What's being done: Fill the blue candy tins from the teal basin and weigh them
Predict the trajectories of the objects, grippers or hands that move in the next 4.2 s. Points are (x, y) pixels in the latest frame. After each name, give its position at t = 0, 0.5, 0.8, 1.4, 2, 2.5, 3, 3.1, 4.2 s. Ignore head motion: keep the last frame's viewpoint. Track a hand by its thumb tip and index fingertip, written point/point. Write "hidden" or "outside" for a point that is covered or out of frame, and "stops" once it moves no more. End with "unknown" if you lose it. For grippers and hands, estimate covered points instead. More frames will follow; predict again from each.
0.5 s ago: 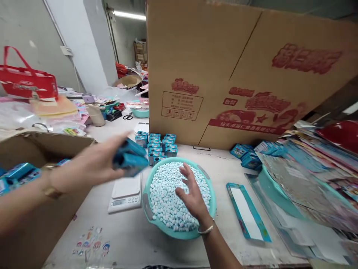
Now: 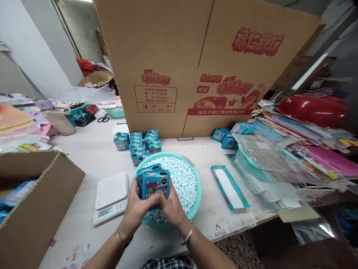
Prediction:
blue candy tin: (149, 172) (142, 168) (156, 176) (155, 173) (151, 171) (152, 173) (147, 172) (153, 171) (154, 165)
blue candy tin: (155, 185) (141, 178) (158, 183) (155, 182) (152, 179) (154, 182) (148, 178) (153, 177) (155, 172)
left hand: (154, 190)/(144, 170) (143, 185)/(138, 162) (152, 193)/(158, 170) (158, 185)/(154, 165) (155, 184)/(150, 164) (156, 185)/(152, 164) (143, 183)/(147, 172) (146, 183)/(152, 172) (158, 177)/(151, 160)
right hand: (159, 193)/(165, 170) (155, 197)/(150, 184) (172, 179)/(174, 167) (167, 158)/(166, 160) (159, 155)/(159, 159) (168, 148)/(156, 158) (155, 160)/(157, 161) (154, 162)/(157, 163) (160, 149)/(160, 153)

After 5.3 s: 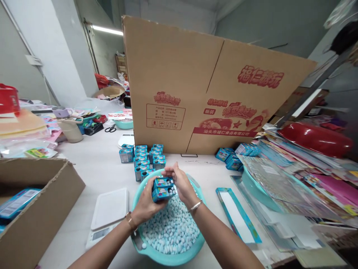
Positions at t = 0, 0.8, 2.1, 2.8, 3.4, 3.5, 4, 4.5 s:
blue candy tin: (163, 183) (147, 187) (162, 189) (160, 188) (160, 187) (165, 192) (134, 207) (106, 202)
blue candy tin: (162, 194) (145, 199) (164, 197) (160, 199) (160, 199) (164, 205) (125, 224) (96, 215)
left hand: (167, 199)/(162, 176) (151, 205)/(144, 180) (166, 201)/(159, 180) (160, 204)/(159, 181) (168, 209)/(159, 183) (169, 213)/(158, 184) (133, 237)/(129, 195) (103, 220)/(100, 194)
right hand: (174, 162)/(164, 169) (143, 242)/(135, 228) (171, 171)/(169, 174) (178, 173)/(171, 173) (187, 174)/(174, 175) (186, 176)/(172, 177) (182, 187)/(178, 183) (162, 217)/(161, 198)

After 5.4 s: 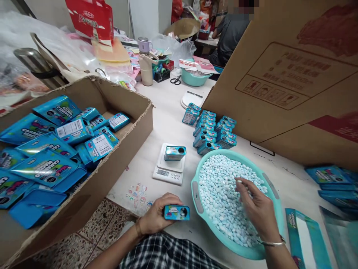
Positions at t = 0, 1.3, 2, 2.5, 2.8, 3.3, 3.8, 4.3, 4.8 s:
blue candy tin: (175, 153) (175, 153) (175, 153) (175, 153) (175, 153) (175, 153) (174, 151) (188, 122) (179, 125)
left hand: (179, 222)/(184, 204) (172, 155)/(171, 139) (168, 155)/(166, 141) (169, 158)/(168, 142) (169, 159)/(168, 143) (162, 153)/(161, 139) (177, 156)/(178, 142) (188, 123)/(190, 118) (189, 123)/(181, 118)
right hand: (238, 185)/(235, 180) (182, 148)/(179, 147) (223, 164)/(217, 163) (210, 155)/(204, 156) (181, 150)/(178, 146) (228, 149)/(224, 153) (257, 179)/(256, 180) (270, 186)/(269, 188) (267, 188)/(267, 190)

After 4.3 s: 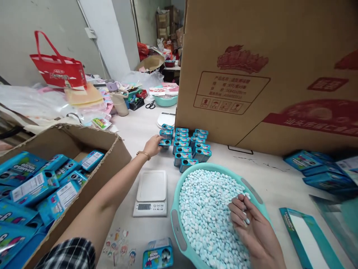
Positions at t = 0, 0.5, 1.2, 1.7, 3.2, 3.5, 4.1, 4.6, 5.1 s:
blue candy tin: (164, 144) (158, 148) hidden hidden hidden hidden hidden hidden hidden
blue candy tin: (158, 255) (158, 255) (158, 255) (162, 249) (145, 176) (145, 176) (150, 177) stops
left hand: (162, 146)/(164, 140) (164, 145)/(157, 141) (158, 169)/(160, 156) (157, 264)/(168, 246) (127, 185)/(122, 169) (147, 186)/(142, 165) (156, 183)/(154, 171) stops
right hand: (243, 197)/(244, 199) (242, 200)/(244, 201) (253, 210)/(256, 211) (216, 206)/(216, 196) (223, 193)/(224, 196) (216, 199)/(217, 201) (154, 175)/(155, 175) (146, 171)/(151, 173) (154, 145)/(154, 155)

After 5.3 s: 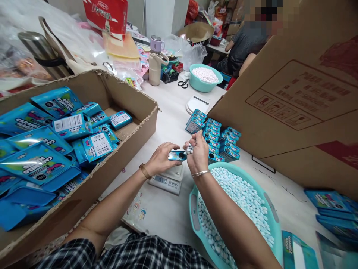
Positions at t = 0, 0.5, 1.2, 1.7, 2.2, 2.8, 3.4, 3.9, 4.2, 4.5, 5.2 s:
blue candy tin: (177, 155) (175, 158) (175, 158) (175, 158) (175, 158) (176, 158) (177, 157) (180, 159) (184, 161) (184, 161) (178, 157)
left hand: (180, 162)/(181, 150) (156, 161)/(151, 142) (166, 184)/(170, 176) (179, 174)/(183, 174) (233, 219)/(238, 209) (168, 158)/(175, 158) (169, 157)/(172, 157) (173, 156)/(171, 156) (237, 213)/(237, 210) (215, 213)/(223, 195) (175, 162)/(173, 153)
right hand: (204, 127)/(194, 137) (255, 146)/(250, 154) (288, 211)/(290, 217) (275, 207)/(279, 214) unknown

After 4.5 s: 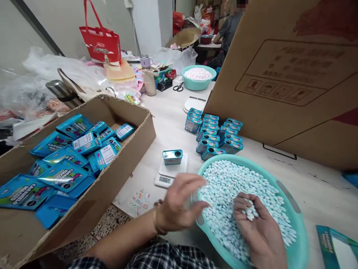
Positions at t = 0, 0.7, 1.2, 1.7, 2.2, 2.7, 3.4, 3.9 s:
blue candy tin: (172, 157) (175, 156) (230, 177) (229, 175) (177, 158) stops
left hand: (205, 202)/(206, 182) (173, 161)/(171, 153) (223, 180)/(239, 172) (221, 180)/(234, 169) (174, 162)/(173, 153) (146, 165)/(141, 150) (174, 160)/(174, 145) (174, 164)/(173, 148)
right hand: (249, 199)/(253, 198) (250, 194)/(247, 193) (256, 181)/(247, 174) (251, 181)/(246, 177) (241, 192)/(246, 183) (262, 198)/(264, 192) (260, 191)/(263, 187) (182, 151)/(178, 151)

